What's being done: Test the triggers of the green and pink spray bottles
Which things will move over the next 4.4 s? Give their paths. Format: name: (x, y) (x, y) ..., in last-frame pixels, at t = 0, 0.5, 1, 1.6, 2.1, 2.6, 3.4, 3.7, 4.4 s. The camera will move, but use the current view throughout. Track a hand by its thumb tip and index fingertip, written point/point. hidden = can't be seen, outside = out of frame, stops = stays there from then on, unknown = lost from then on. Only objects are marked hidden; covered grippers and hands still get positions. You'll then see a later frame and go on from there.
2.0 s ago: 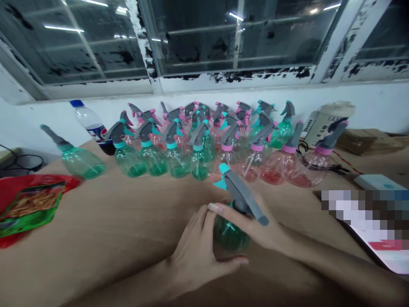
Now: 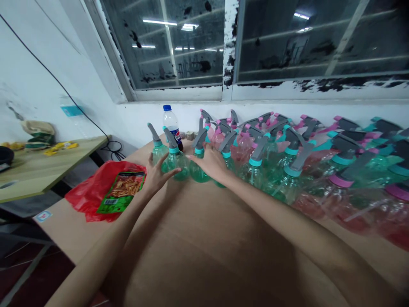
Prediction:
green spray bottle with grey trigger head: (200, 164) (197, 187) (294, 276) outside outside outside outside outside outside
left hand: (180, 171)/(168, 154) (175, 184)/(165, 169) outside/(284, 247) outside outside/(359, 255) (309, 257)/(319, 242) (319, 263)/(334, 261) (324, 269)/(340, 268) (323, 269)/(318, 239)
right hand: (189, 155)/(204, 144) (186, 180)/(195, 169) outside/(303, 263) outside outside outside outside outside outside

